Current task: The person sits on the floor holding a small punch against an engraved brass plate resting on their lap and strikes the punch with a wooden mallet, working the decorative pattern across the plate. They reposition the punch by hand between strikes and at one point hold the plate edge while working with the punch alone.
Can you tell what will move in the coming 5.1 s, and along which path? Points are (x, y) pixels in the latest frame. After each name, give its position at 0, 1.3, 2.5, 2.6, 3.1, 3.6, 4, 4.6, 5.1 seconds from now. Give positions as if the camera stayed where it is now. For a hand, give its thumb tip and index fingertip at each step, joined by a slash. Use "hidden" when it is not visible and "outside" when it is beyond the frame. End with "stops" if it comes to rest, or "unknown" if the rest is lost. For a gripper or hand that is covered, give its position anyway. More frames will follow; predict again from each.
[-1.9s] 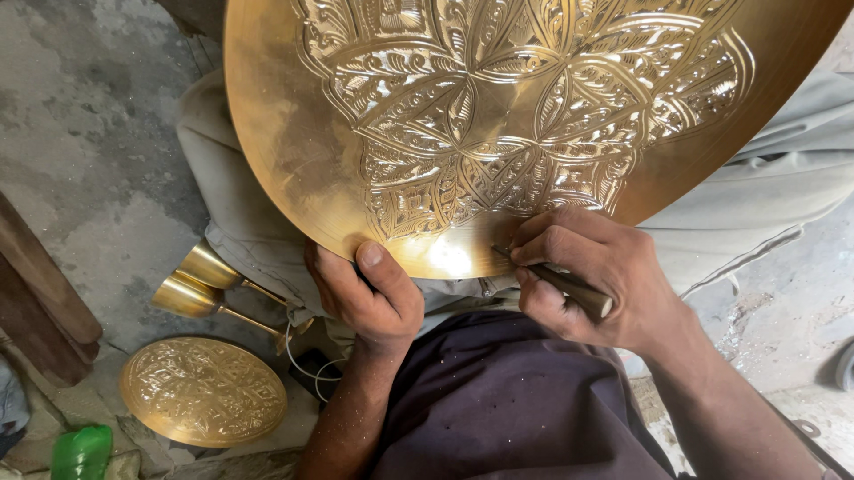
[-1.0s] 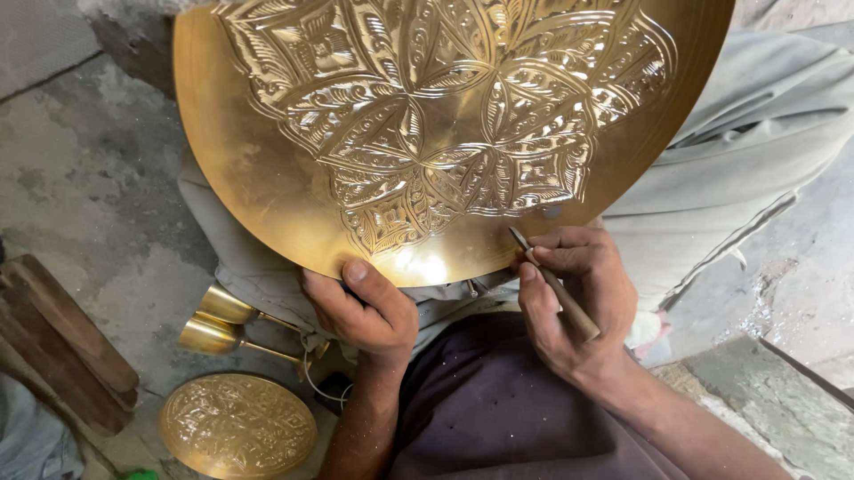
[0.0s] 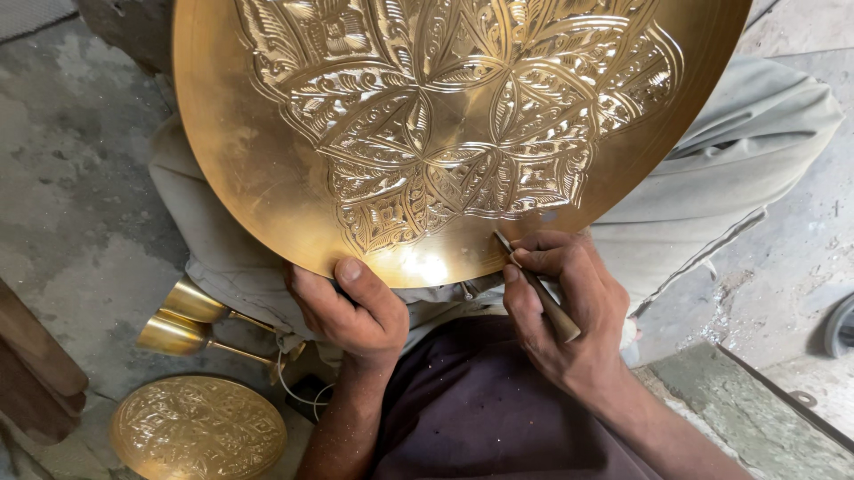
small metal punch: (540, 291) (529, 306) (505, 247) (506, 248) (508, 248) (518, 247) (535, 238) (548, 354) (475, 313)
wooden mallet stick: hidden hidden hidden hidden hidden hidden hidden (613, 282) (650, 246)
left hand: (350, 260)/(315, 234) (352, 260)/(314, 233) (354, 253)/(308, 222) (355, 254)/(310, 222) (355, 254)/(310, 221) (354, 254)/(312, 222) (355, 253)/(308, 223) (564, 388)/(551, 346) (482, 325)/(472, 293)
right hand: (514, 267)/(529, 259) (501, 284)/(512, 275) (481, 255)/(469, 238) (483, 255)/(471, 239) (489, 260)/(475, 246) (502, 271)/(489, 249) (524, 257)/(524, 253) (544, 385)/(564, 355) (620, 311)/(609, 252)

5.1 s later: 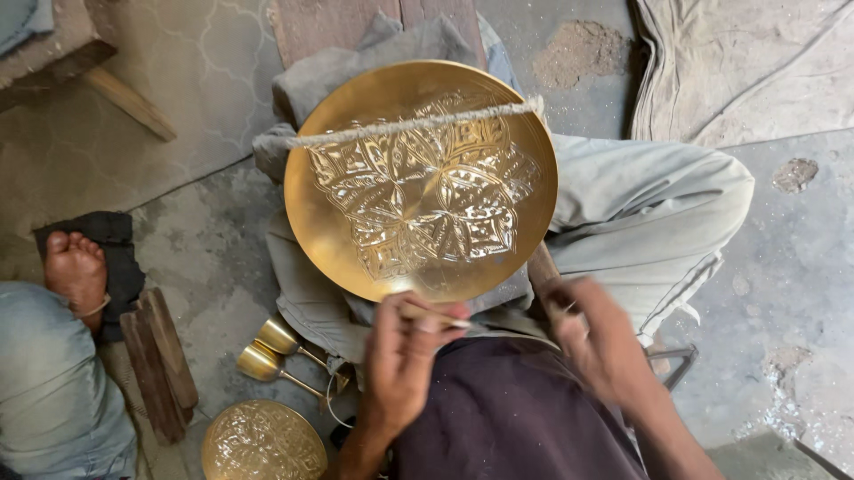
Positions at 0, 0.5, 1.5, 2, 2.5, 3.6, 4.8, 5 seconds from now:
small metal punch: (430, 316) (344, 270) (507, 242) (502, 251) (485, 243) (470, 246) (477, 248) (483, 249)
wooden mallet stick: (546, 276) (550, 256) (697, 232) (633, 270) (626, 247) (624, 241) (617, 268) (618, 284)
left hand: (429, 319)/(433, 307) (372, 277)/(365, 272) (491, 259)/(507, 234) (482, 253)/(508, 245) (474, 253)/(490, 238) (484, 264)/(471, 246) (483, 271)/(478, 250) (483, 274)/(482, 250)
right hand: (546, 329)/(549, 291) (535, 274)/(556, 247) (632, 292)/(674, 267) (633, 277)/(645, 242) (625, 258)/(635, 228) (624, 241)/(628, 205) (627, 288)/(627, 244) (626, 303)/(624, 252)

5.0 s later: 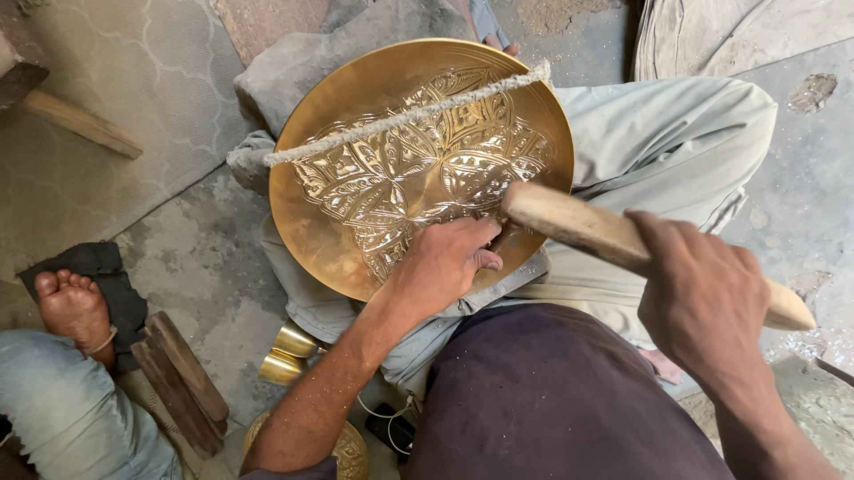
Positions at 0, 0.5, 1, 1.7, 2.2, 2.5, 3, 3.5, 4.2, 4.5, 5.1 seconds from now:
small metal punch: (496, 231) (514, 237) (518, 252) (344, 294) (383, 265) (387, 262) (387, 252) (396, 243) (398, 250) (399, 250) (404, 259)
wooden mallet stick: (650, 253) (640, 276) (631, 286) (693, 200) (500, 169) (426, 194) (442, 163) (457, 128) (451, 143) (451, 116) (475, 154)
left hand: (500, 257)/(495, 232) (500, 266)/(507, 244) (496, 274)/(503, 260) (371, 287)/(351, 276) (405, 255)/(385, 259) (406, 258)/(392, 264) (412, 248)/(392, 254) (419, 245)/(398, 249) (419, 249)/(401, 256) (423, 250)/(401, 256) (425, 255)/(407, 268)
right hand: (656, 267)/(649, 213) (643, 290)/(661, 250) (638, 298)/(657, 263) (621, 258)/(683, 217) (563, 230)/(533, 141) (494, 194)/(448, 137) (496, 147)/(442, 120) (520, 135)/(471, 108) (504, 139)/(459, 105) (523, 124)/(477, 100) (499, 132)/(455, 112)

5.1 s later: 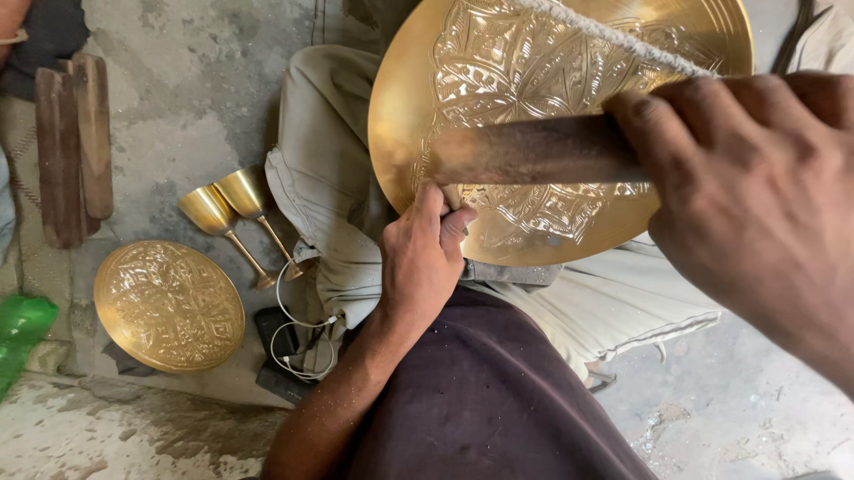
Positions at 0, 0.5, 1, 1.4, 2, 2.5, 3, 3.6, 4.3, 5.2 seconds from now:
small metal punch: (451, 197) (450, 202) (450, 213) (447, 225) (448, 235) (489, 190) (589, 224) (568, 221) (553, 214) (556, 222)
wooden mallet stick: (621, 149) (616, 150) (604, 158) (547, 146) (622, 195) (761, 260) (741, 315) (682, 295) (706, 297) (718, 262)
left hand: (473, 207)/(447, 208) (474, 209)/(449, 216) (476, 220)/(449, 226) (475, 229)/(446, 235) (472, 237)/(449, 231) (501, 208)/(493, 172) (565, 244)/(602, 210) (544, 217)/(579, 213) (551, 234)/(563, 210) (548, 246)/(560, 217)
right hand: (665, 146)/(641, 96) (660, 148)/(635, 104) (648, 143)/(623, 97) (604, 136)/(580, 94) (634, 202)/(607, 147) (698, 304)/(760, 269) (684, 337)/(741, 319) (681, 307)/(700, 280) (695, 305)/(728, 267) (689, 314)/(706, 272)

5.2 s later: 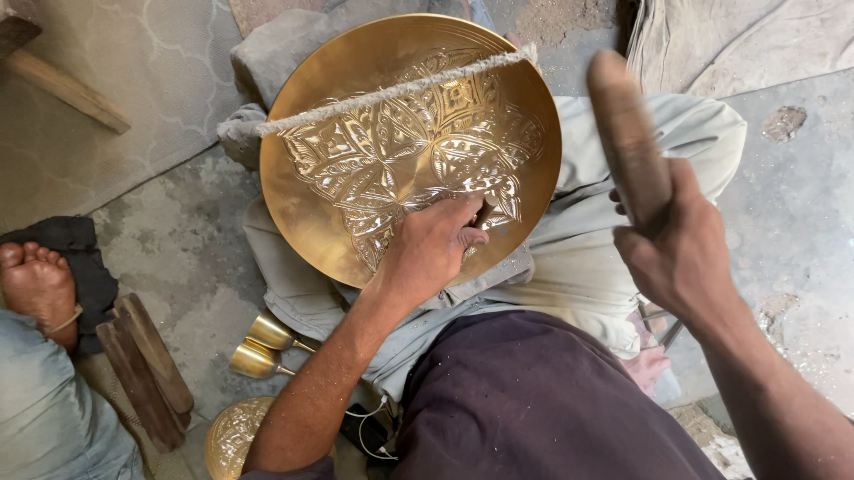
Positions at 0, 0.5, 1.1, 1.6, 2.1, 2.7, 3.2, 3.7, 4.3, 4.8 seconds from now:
small metal punch: (480, 213) (487, 219) (492, 226) (505, 237) (357, 264) (382, 258) (395, 242) stops
wooden mallet stick: (636, 160) (633, 196) (627, 249) (635, 259) (651, 197) (502, 180) (478, 165) (488, 155) (453, 124) (445, 125)
left hand: (488, 235)/(480, 208) (471, 235)/(485, 210) (468, 238)/(491, 215) (485, 256)/(502, 235) (380, 253)/(366, 253) (397, 246)/(384, 251) (411, 237)/(394, 240) (418, 234)/(398, 238) stops
right hand: (646, 216)/(635, 174) (636, 241)/(633, 206) (642, 270)/(636, 229) (624, 293)/(628, 254) (621, 255)/(649, 213) (523, 158)/(480, 130) (481, 146)/(433, 113) (521, 141)/(474, 108) (507, 139)/(457, 107) (496, 142)/(450, 113)

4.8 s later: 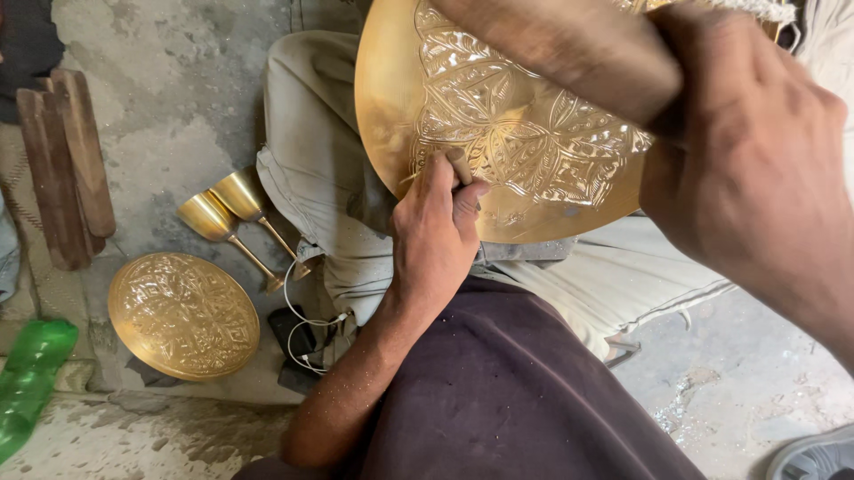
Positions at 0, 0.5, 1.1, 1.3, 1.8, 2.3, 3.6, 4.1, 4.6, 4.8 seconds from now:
small metal punch: (460, 168) (457, 175) (454, 194) (452, 198) (451, 208) hidden (576, 173) (313, 204) (468, 171) (493, 150)
wooden mallet stick: (621, 67) (596, 68) (620, 127) (562, 89) (536, 134) (597, 193) (776, 262) (729, 239) (718, 273) (722, 261)
left hand: (488, 183)/(462, 178) (485, 185)/(457, 187) (482, 195)/(454, 208) (483, 202)/(454, 208) (479, 213)/(456, 223) (465, 231)/(451, 217) (551, 187)/(584, 165) (343, 212)/(319, 188) (490, 191)/(471, 165) (523, 169)/(495, 157)
right hand: (666, 120)/(640, 55) (644, 120)/(622, 52) (623, 92)/(591, 36) (641, 128)/(603, 63) (631, 137)/(575, 81) (666, 178)/(624, 126) (683, 287)/(738, 258) (691, 228)/(704, 223) (675, 266)/(690, 258) (677, 257)/(702, 249)

